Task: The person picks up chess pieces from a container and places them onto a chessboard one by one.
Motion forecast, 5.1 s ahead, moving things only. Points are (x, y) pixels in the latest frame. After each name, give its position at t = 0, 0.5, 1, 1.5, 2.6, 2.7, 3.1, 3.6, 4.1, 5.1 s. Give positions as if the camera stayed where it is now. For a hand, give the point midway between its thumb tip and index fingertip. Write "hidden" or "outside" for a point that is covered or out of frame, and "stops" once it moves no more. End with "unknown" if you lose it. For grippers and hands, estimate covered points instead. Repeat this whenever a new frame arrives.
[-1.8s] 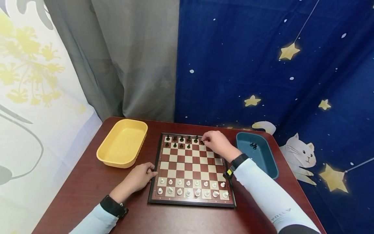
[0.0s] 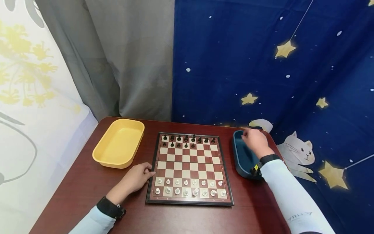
black chess pawn: hidden hidden hidden (240, 141) (201, 146) stops
right hand: (245, 137) (256, 143) (257, 143) (244, 141) (203, 145) (203, 145) (205, 142) (230, 136) (253, 142) (247, 139)

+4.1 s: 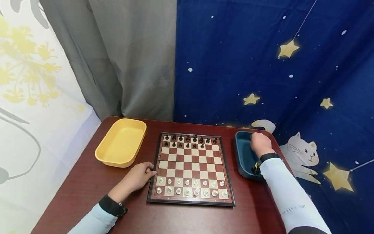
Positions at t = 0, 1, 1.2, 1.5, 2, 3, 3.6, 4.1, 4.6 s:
black chess pawn: hidden (245, 140) (238, 138) (222, 140) (209, 144) stops
right hand: (255, 142) (249, 139) (241, 138) (226, 140) (211, 144) (218, 143) (257, 137) (260, 141) (258, 142)

